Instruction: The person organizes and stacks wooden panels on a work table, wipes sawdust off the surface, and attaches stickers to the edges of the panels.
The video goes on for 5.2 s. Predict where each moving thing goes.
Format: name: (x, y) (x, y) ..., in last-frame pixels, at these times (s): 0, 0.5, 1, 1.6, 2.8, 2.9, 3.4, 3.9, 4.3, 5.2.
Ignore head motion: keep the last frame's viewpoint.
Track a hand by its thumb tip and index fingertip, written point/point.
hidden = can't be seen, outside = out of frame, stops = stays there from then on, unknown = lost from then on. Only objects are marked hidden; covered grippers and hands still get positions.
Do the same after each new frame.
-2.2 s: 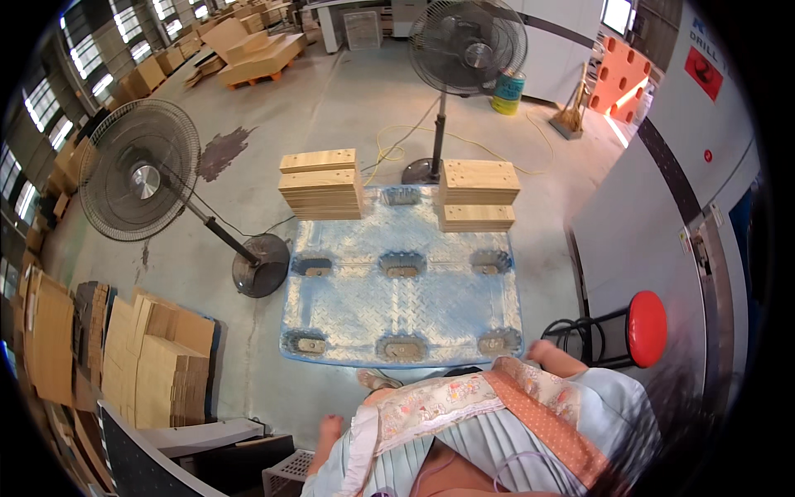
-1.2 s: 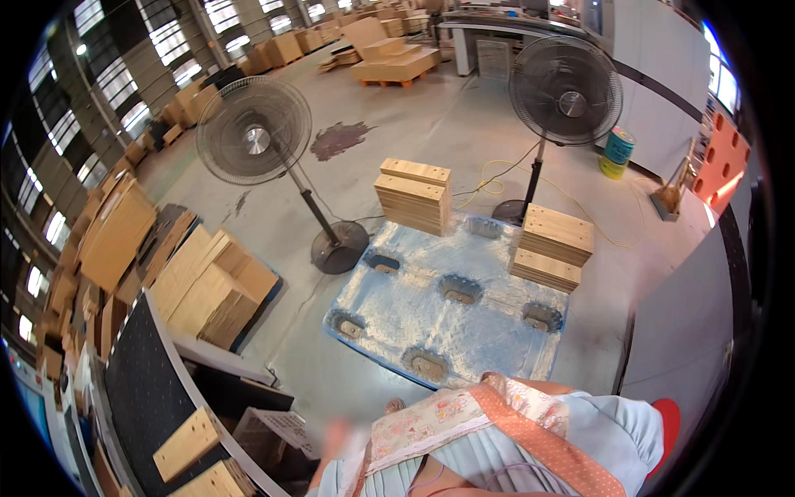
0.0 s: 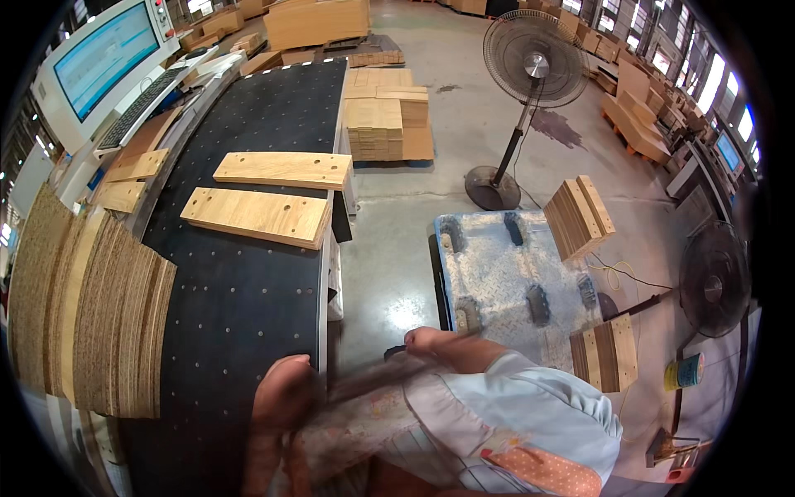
left hand: (310, 386)/(309, 357) (331, 329)/(306, 296) (320, 330)/(292, 305) (318, 335)/(293, 309) (227, 401)/(196, 392) (195, 439)/(174, 438) (138, 436)/(133, 442) (126, 442)/(122, 442) (119, 424)/(116, 424) (113, 419)/(108, 415)
right hand: (409, 350)/(411, 346) (450, 328)/(451, 322) (424, 294)/(425, 290) (337, 188)/(336, 194) (386, 264)/(382, 257) (369, 266)/(360, 254) (274, 409)/(264, 411) (256, 421)/(248, 424) (169, 452)/(166, 458) (108, 420)/(105, 420)

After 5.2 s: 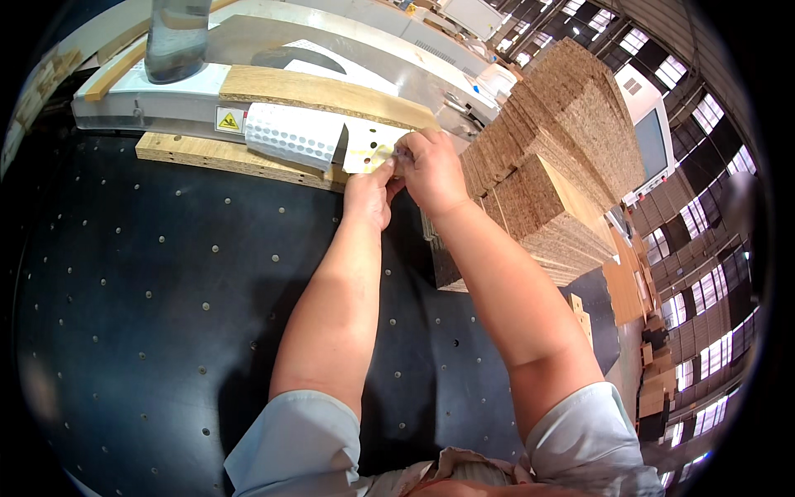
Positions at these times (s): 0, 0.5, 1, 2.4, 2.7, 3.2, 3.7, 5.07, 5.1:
pale yellow sticker sheet: (373, 147) (374, 147) (375, 148) (373, 148) (384, 150) (394, 160) stops
small round sticker: hidden hidden hidden hidden (419, 142) (541, 438) (572, 427) (581, 413) (581, 413)
left hand: (390, 158)/(386, 145) (392, 155)/(391, 145) (393, 158)/(388, 146) (394, 157)/(387, 142) (398, 161)/(390, 146) (353, 169)/(347, 167) (586, 366)/(598, 353) (569, 388)/(580, 376) (569, 389)/(580, 376)
right hand: (403, 156)/(403, 149) (403, 151)/(404, 147) (404, 155)/(407, 149) (404, 156)/(409, 157) (423, 148)/(421, 150) (544, 441)/(541, 438) (570, 430)/(569, 430) (576, 416)/(582, 416) (576, 416)/(582, 416)

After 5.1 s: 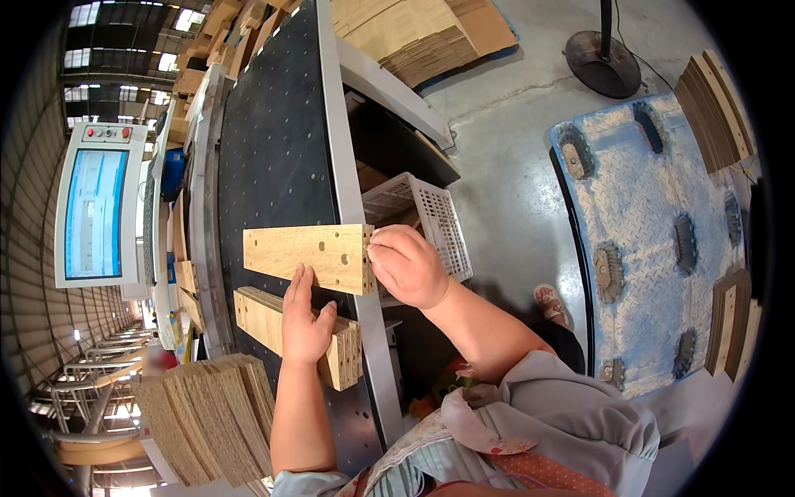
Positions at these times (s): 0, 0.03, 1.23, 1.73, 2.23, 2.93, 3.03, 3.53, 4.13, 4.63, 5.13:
left hand: (328, 306)/(307, 268) (329, 305)/(307, 269) (316, 303)/(300, 265) (326, 305)/(306, 273) (364, 451)/(334, 442) outside outside outside outside outside outside
right hand: (377, 259)/(374, 248) (377, 259)/(374, 249) (387, 284)/(361, 245) (439, 314)/(418, 295) (465, 394)/(460, 381) (358, 489)/(359, 486) (346, 486)/(344, 485) (340, 489)/(328, 485) (301, 462)/(282, 444) (335, 476)/(311, 464) outside

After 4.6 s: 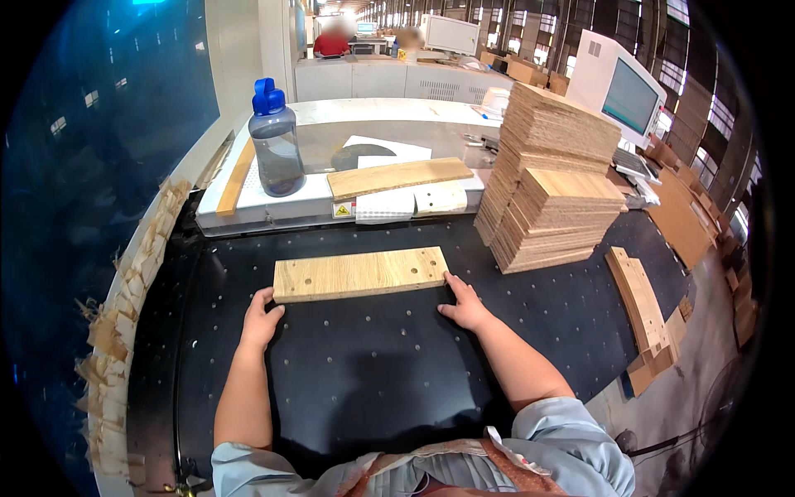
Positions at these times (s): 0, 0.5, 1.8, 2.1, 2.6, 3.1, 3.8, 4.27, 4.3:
wooden panel with drilled holes: (360, 275) (384, 409) (387, 416) stops
plain wooden panel: (574, 185) (574, 185) (560, 188) (534, 194) (363, 318) (339, 339) (345, 301) (298, 256) (296, 256)
plain wooden panel: hidden hidden (578, 200) (557, 206) (371, 336) (339, 357) (342, 349) stops
left hand: (279, 310)/(272, 293) (273, 438)/(258, 432) (494, 181)/(492, 184) (432, 201)/(427, 188) (253, 341)/(258, 325) (249, 356)/(236, 327) (309, 324)/(318, 297) (255, 272)/(293, 265) (254, 271)/(293, 265)
right hand: (437, 309)/(445, 273) (475, 422)/(470, 387) (604, 213)/(608, 196) (593, 220)/(597, 199) (462, 329)/(459, 301) (437, 328)/(441, 319) (537, 386)/(541, 376) (533, 390)/(536, 381) (533, 390)/(536, 381)

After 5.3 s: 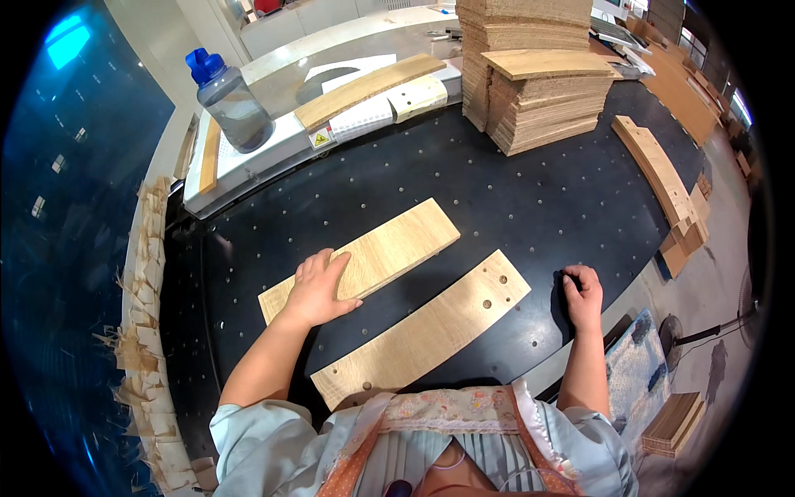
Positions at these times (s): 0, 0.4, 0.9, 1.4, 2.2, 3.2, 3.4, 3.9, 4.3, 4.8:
plain wooden panel: (363, 260) (296, 213) (265, 195) (246, 202) (241, 206) (238, 208) (239, 206) hidden hidden hidden
plain wooden panel: (368, 271) (296, 228) (262, 208) (241, 211) (237, 215) (241, 212) (242, 211) hidden hidden hidden
left hand: (354, 302)/(344, 255) (284, 239)/(281, 213) (293, 196)/(291, 194) (266, 196)/(256, 199) (244, 192)/(248, 196) (237, 190)/(242, 194) (233, 191)/(242, 190) (349, 258)/(361, 229) (514, 341)/(529, 317) (555, 340)/(565, 321)
right hand: (567, 279)/(569, 271) (571, 277)/(572, 272) (576, 281)/(576, 276) (581, 278)/(580, 276) (581, 280)/(581, 274) (568, 284)/(567, 279) (566, 284)/(565, 278) (546, 272)/(547, 266) (557, 305)/(557, 305) (555, 424)/(554, 419)

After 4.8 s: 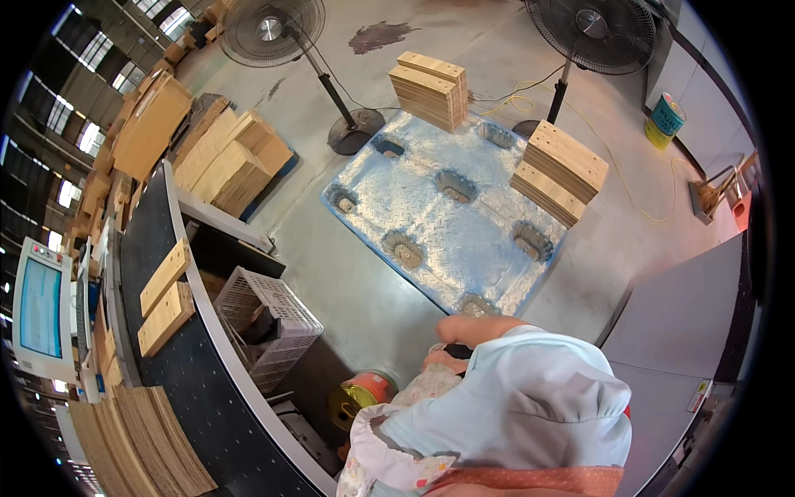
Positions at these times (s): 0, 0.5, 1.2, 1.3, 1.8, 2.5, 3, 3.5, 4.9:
left hand: (328, 456)/(312, 440) (328, 421)/(325, 401) (353, 386)/(363, 367) (369, 378)/(379, 358) (413, 340)/(428, 318) (437, 295)/(453, 289) (541, 287)/(539, 272) (567, 277)/(556, 266) (561, 239)/(550, 239)
right hand: (443, 342)/(439, 340) (466, 344)/(466, 341) (585, 395)/(597, 389) (581, 395)/(593, 388) (565, 403)/(571, 400) (496, 440)/(501, 438) (597, 359)/(596, 358) (626, 349)/(623, 350) (619, 258)/(614, 262)

